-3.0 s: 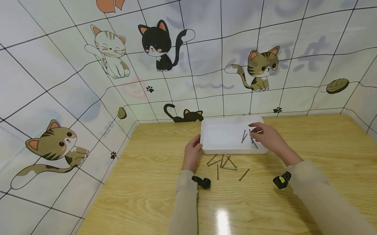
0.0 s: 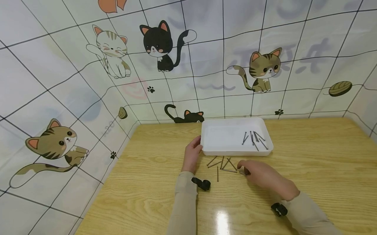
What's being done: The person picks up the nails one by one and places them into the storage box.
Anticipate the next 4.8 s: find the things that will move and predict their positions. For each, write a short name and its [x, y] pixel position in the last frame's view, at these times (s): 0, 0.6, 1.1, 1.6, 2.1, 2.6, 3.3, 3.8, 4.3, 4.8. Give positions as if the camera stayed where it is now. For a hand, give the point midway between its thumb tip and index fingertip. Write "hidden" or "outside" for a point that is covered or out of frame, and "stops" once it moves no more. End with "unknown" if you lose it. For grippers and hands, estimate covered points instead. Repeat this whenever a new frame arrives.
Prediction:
dark metal nail: [241, 170] [239, 165] [230, 145] [225, 132] [224, 136] [225, 141] [213, 146] [213, 146] hidden hidden
right hand: [245, 172] [243, 167] [232, 143] [228, 128] [227, 133] [229, 136] [230, 135] [228, 134] [229, 135] [229, 139]

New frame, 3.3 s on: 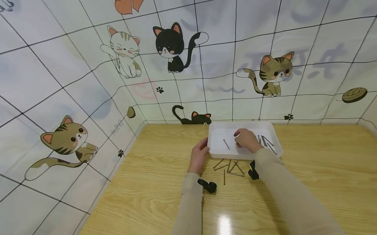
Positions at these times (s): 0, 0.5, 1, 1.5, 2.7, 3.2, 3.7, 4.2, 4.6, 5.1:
right hand: [238, 138] [237, 137] [238, 137] [238, 142] [232, 160] [230, 166] [235, 172] [235, 173] stops

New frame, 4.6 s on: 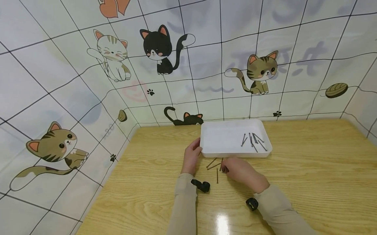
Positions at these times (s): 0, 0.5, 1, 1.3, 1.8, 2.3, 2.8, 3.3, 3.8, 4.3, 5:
dark metal nail: hidden hidden [226, 171] [226, 170] [225, 166] [228, 153] [234, 140] [235, 135] [234, 138] stops
right hand: [227, 172] [228, 174] [229, 172] [229, 172] [226, 163] [229, 149] [235, 137] [237, 130] [236, 133] stops

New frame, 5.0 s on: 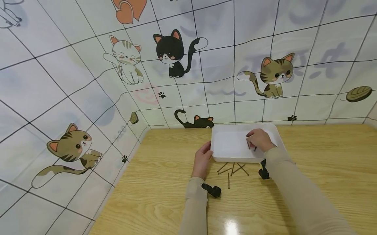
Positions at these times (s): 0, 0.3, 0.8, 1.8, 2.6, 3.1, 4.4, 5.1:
right hand: [251, 138] [250, 136] [248, 135] [250, 153] [248, 162] [248, 167] [243, 179] [240, 178]

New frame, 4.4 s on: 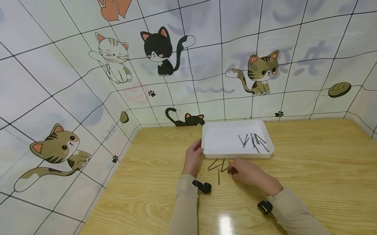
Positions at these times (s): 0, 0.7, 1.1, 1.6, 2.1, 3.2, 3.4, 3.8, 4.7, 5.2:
dark metal nail: [232, 166] hidden hidden [229, 169] [230, 168] [231, 161] [231, 157] [227, 148] [232, 138] [234, 141]
right hand: [232, 174] [229, 173] [233, 176] [232, 172] [231, 168] [232, 161] [231, 159] [228, 149] [233, 136] [236, 138]

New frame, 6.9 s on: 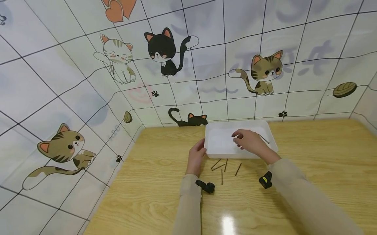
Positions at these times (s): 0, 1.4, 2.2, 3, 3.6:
right hand: [236, 139] [234, 156] [233, 167] [234, 172] [243, 172]

